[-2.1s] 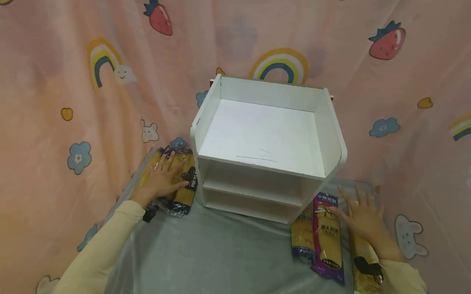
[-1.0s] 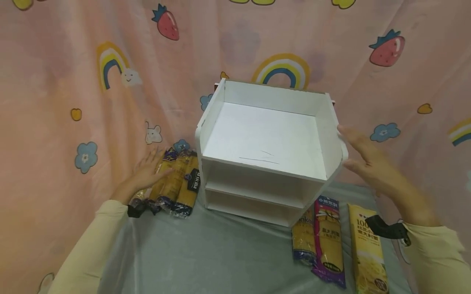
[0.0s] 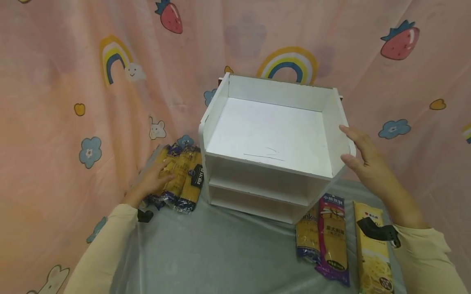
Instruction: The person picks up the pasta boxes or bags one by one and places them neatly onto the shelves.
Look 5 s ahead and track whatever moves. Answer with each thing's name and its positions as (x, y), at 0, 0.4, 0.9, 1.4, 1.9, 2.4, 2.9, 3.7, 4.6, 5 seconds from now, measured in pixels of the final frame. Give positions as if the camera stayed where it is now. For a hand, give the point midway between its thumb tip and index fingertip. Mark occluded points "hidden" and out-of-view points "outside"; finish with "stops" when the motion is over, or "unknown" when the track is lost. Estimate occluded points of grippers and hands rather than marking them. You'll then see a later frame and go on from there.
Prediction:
yellow spaghetti bag with blue ends: (177, 176) (177, 176) (177, 176) (178, 175) (178, 175) (177, 175) (174, 176) (179, 149) (179, 113) (186, 99)
left hand: (180, 167) (186, 172) (188, 175) (189, 177) (190, 179) (187, 179) (185, 176) (186, 149) (184, 114) (191, 99)

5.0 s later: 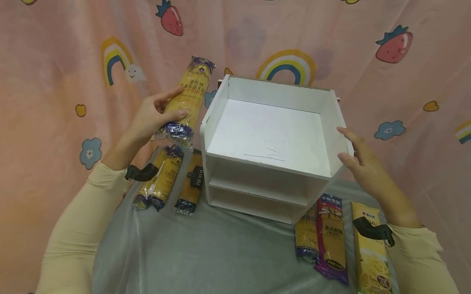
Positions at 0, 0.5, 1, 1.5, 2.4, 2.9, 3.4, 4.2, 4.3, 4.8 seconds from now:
yellow spaghetti bag with blue ends: (188, 100) (211, 93) (234, 109) (244, 128) (250, 137) (248, 137) (247, 138) (246, 138) (246, 138) (238, 135)
left hand: (192, 101) (214, 95) (241, 108) (252, 126) (263, 138) (263, 154) (256, 160) (256, 160) (255, 160) (246, 158)

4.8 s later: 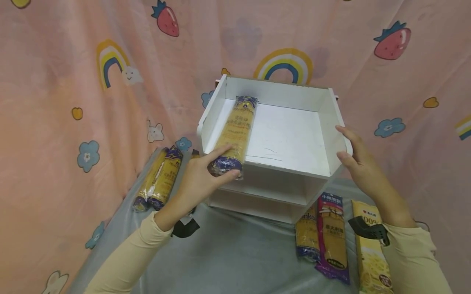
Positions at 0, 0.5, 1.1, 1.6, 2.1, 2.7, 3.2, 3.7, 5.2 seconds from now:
yellow spaghetti bag with blue ends: (235, 136) (225, 131) stops
left hand: (243, 158) (231, 152) (228, 153) (203, 148) (191, 154) (192, 172) (192, 184) (195, 189) (199, 189)

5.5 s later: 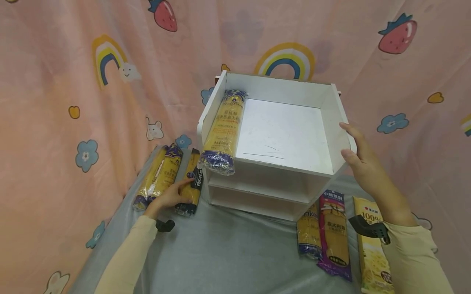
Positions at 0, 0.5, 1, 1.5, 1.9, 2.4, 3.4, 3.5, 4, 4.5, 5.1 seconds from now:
spaghetti bag with black label: (191, 183) (193, 184) (193, 179) (191, 177) (188, 170) (185, 161) (179, 143) (179, 140) (176, 122) (179, 102) (204, 93)
left hand: (200, 189) (202, 188) (202, 183) (198, 182) (196, 174) (193, 166) (186, 148) (185, 146) (182, 129) (183, 112) (205, 101)

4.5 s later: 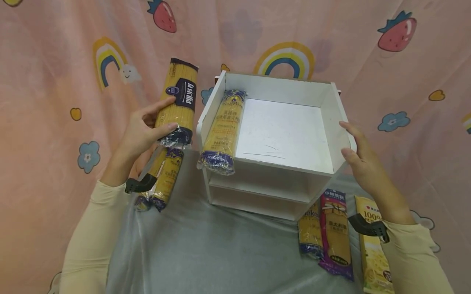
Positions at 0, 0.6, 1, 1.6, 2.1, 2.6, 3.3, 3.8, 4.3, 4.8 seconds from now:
spaghetti bag with black label: (178, 103) (203, 93) (227, 93) (245, 122) (248, 129) stops
left hand: (183, 112) (204, 101) (230, 104) (251, 127) (259, 134) (256, 147) (250, 155) (253, 156) (243, 153) (191, 137)

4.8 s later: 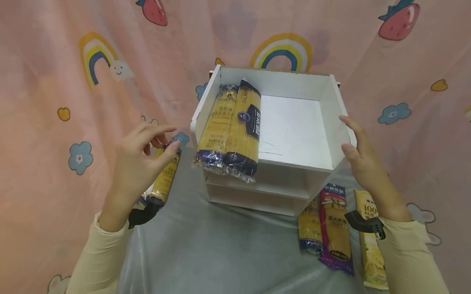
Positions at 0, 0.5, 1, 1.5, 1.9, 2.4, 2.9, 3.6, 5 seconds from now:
left hand: (185, 136) (167, 148) (169, 169) (171, 179) (171, 183) (172, 183) (175, 181) (177, 181) (173, 172)

